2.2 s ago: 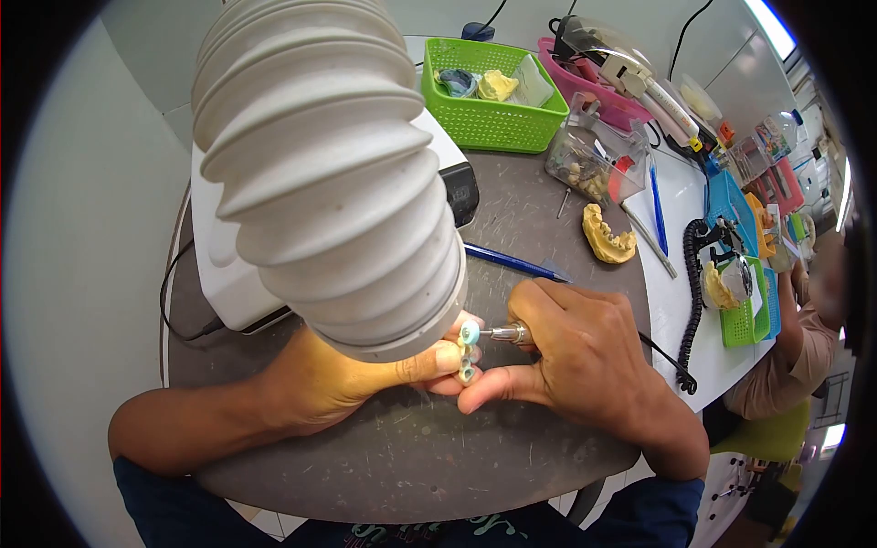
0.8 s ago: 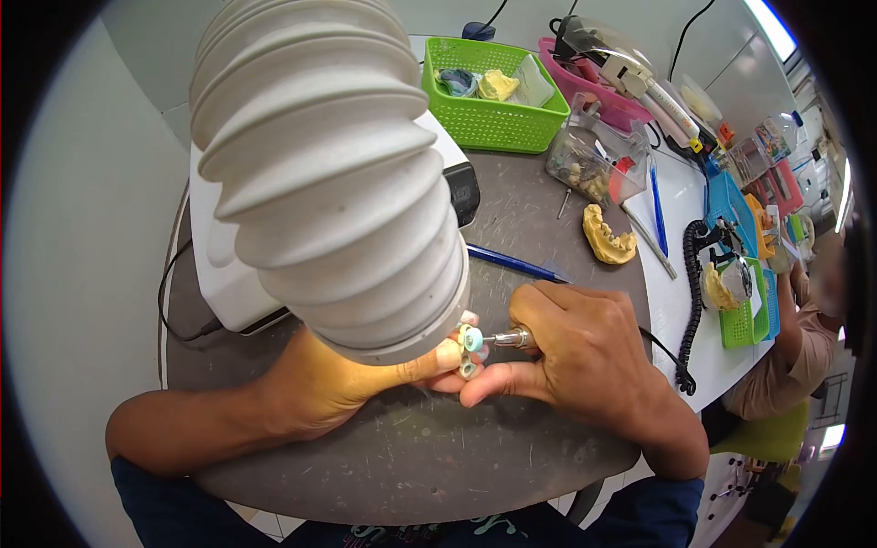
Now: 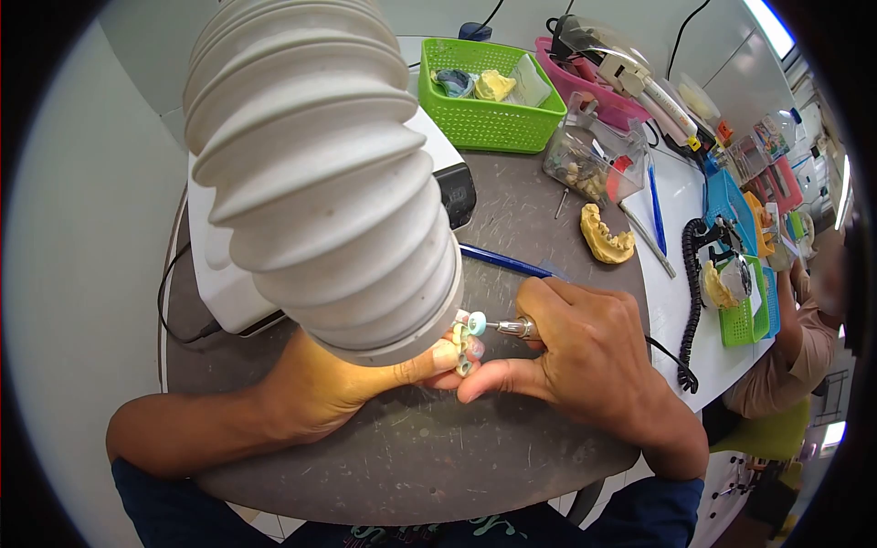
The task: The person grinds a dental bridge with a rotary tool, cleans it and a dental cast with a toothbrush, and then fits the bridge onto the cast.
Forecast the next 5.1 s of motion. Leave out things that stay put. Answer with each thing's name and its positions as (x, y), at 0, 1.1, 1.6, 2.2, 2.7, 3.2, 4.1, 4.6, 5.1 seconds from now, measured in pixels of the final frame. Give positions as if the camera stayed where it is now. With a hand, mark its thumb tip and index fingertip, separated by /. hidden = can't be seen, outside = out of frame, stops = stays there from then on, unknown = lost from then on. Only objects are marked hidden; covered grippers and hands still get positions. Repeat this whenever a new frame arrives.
small ivory dental bridge: (462, 349) (462, 348) (464, 350) (462, 347) (454, 338) (454, 339) (440, 336) (457, 338) (461, 339)
black and silver rotary handpiece: (532, 329) (533, 334) (534, 327) (534, 335) (557, 324) (553, 327) (548, 320) (555, 329) (557, 327)
right hand: (460, 398)/(544, 334) (465, 400)/(541, 333) (459, 397)/(543, 333) (462, 393)/(544, 336) (487, 377)/(565, 332) (487, 376)/(566, 337) (493, 360)/(557, 320) (548, 347)/(555, 322) (547, 341)/(552, 302)

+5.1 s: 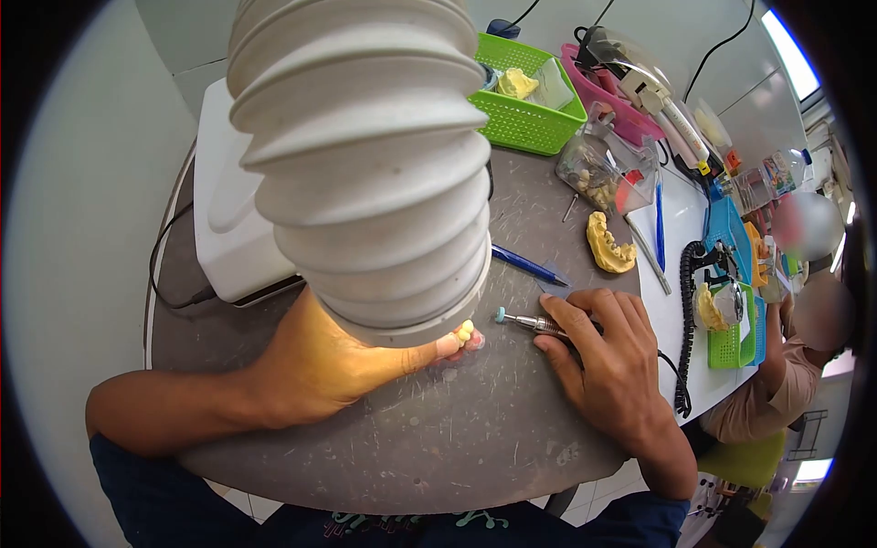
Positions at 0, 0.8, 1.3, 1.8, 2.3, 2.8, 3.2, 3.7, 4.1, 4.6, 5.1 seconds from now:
small ivory dental bridge: (465, 330) (454, 336) (435, 336) (440, 331) (440, 331) (453, 332) (453, 286) (448, 306) (443, 308) (451, 302) (456, 301)
black and silver rotary handpiece: (556, 329) (580, 341) stops
blue and clear toothbrush: (659, 223) (659, 223) (659, 223) (659, 223) (663, 205) (706, 235) (568, 282) (576, 269) (541, 302) (556, 294) (552, 310)
left hand: (461, 346)/(464, 323) (431, 349)/(431, 289) (377, 383)/(393, 315) (160, 381)/(162, 385) (215, 425)/(217, 373) (427, 350)/(472, 323) (456, 294)/(469, 272) (451, 301)/(460, 271) (437, 302)/(456, 275) (442, 293)/(452, 265) (449, 296)/(447, 269)
right hand: (545, 341)/(554, 303) (484, 333)/(483, 304) (474, 351)/(475, 335) (667, 203)/(671, 197) (657, 216)/(666, 194) (715, 277)/(716, 232) (614, 308)/(599, 278) (608, 303)/(602, 262) (579, 318)/(566, 280) (590, 324)/(578, 286) (597, 331)/(578, 297)

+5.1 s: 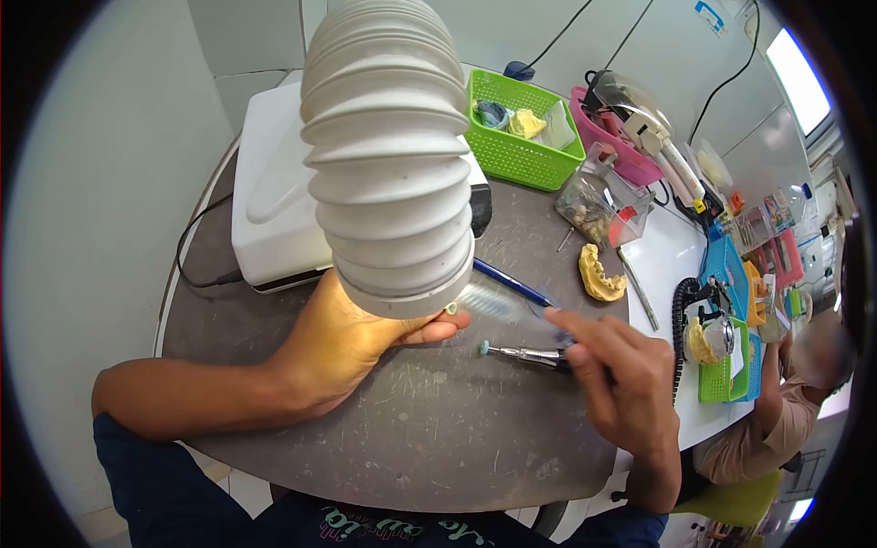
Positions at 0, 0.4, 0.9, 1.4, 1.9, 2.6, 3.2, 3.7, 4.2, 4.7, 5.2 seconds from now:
small ivory dental bridge: (451, 308) (446, 308) (433, 327) (425, 325) (423, 324) (473, 296) (468, 317) hidden hidden hidden hidden
blue and clear toothbrush: (534, 321) (566, 311) (572, 296) (463, 424) (458, 422) (458, 422) (458, 422) (463, 419) (518, 335) (534, 321) (549, 312)
left hand: (444, 299)/(445, 278) (436, 298)/(447, 276) (414, 339)/(465, 293) (278, 418)/(255, 394) (208, 390)/(224, 372) (237, 390)/(245, 376) (448, 315)/(456, 286) (446, 317)/(455, 297) (444, 317)/(451, 302) (439, 319)/(439, 285) (447, 325)/(444, 294)
right hand: (576, 344)/(559, 312) (589, 340)/(577, 297) (601, 317)/(596, 283) (512, 420)/(491, 406) (448, 338)/(453, 325) (494, 302)/(497, 294) (474, 324)/(492, 308) (496, 428)/(504, 397) (554, 345)/(542, 308) (573, 331)/(556, 304) (578, 330)/(565, 299)

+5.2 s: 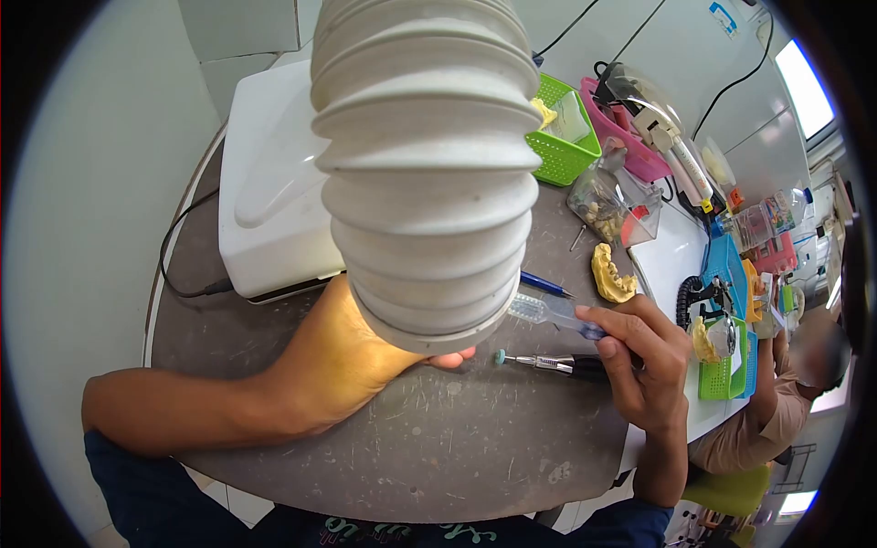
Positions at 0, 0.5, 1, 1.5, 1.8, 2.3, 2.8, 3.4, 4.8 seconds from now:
small ivory dental bridge: hidden hidden hidden hidden (439, 328) hidden hidden (480, 353) (507, 342)
blue and clear toothbrush: (573, 322) (577, 328) (596, 306) (593, 301) (587, 309) (534, 341) (564, 330) (506, 409) (519, 356)
left hand: (471, 342)/(464, 304) (471, 345)/(464, 307) (462, 355)/(461, 325) (371, 341)/(391, 329) (422, 337)/(424, 320) (438, 322)/(439, 293) (441, 324)/(440, 296) (477, 345)/(475, 325) (482, 359)/(491, 321)
right hand: (598, 338)/(587, 307) (596, 347)/(598, 307) (625, 326)/(626, 288) (624, 323)/(625, 288) (615, 331)/(608, 309) (568, 358)/(554, 317) (606, 350)/(591, 311) (519, 399)/(552, 363) (531, 361)/(522, 331)

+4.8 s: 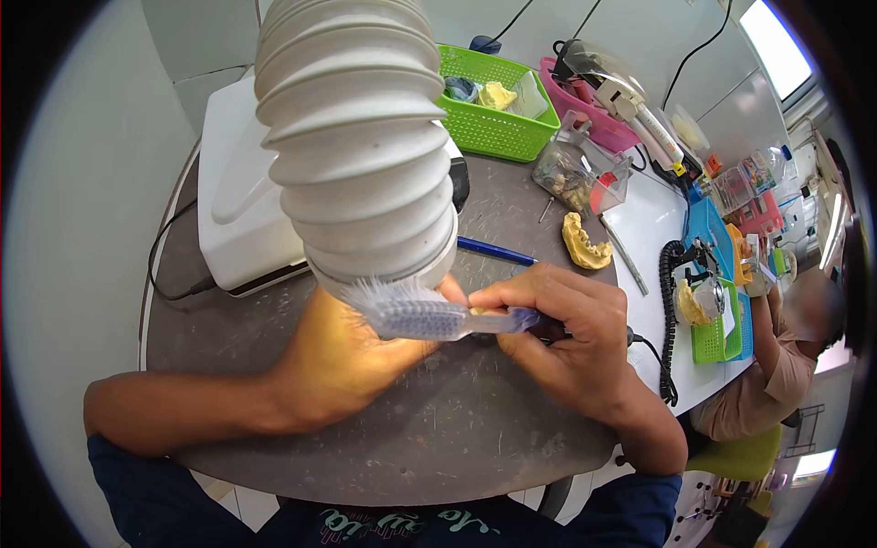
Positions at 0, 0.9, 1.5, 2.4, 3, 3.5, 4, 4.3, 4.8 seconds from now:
small ivory dental bridge: (476, 311) (457, 307) (444, 305) (442, 307) (450, 326) (454, 333) (426, 321) hidden hidden
blue and clear toothbrush: (486, 322) (577, 294) (574, 304) (576, 273) (452, 216) stops
left hand: (451, 328)/(458, 291) (446, 311)/(455, 269) (441, 281)/(449, 262) (440, 275)/(448, 263) (455, 338)/(458, 318) (453, 346)/(458, 324) (429, 333)/(414, 308) (424, 335)/(407, 323) (417, 364)/(409, 352)
right hand: (502, 327)/(486, 297) (598, 307)/(589, 261) (592, 317)/(583, 276) (603, 292)/(592, 258) (497, 269)/(459, 210) (486, 266)/(453, 212) (548, 347)/(563, 326) (478, 395)/(487, 371) (475, 411)/(488, 392)

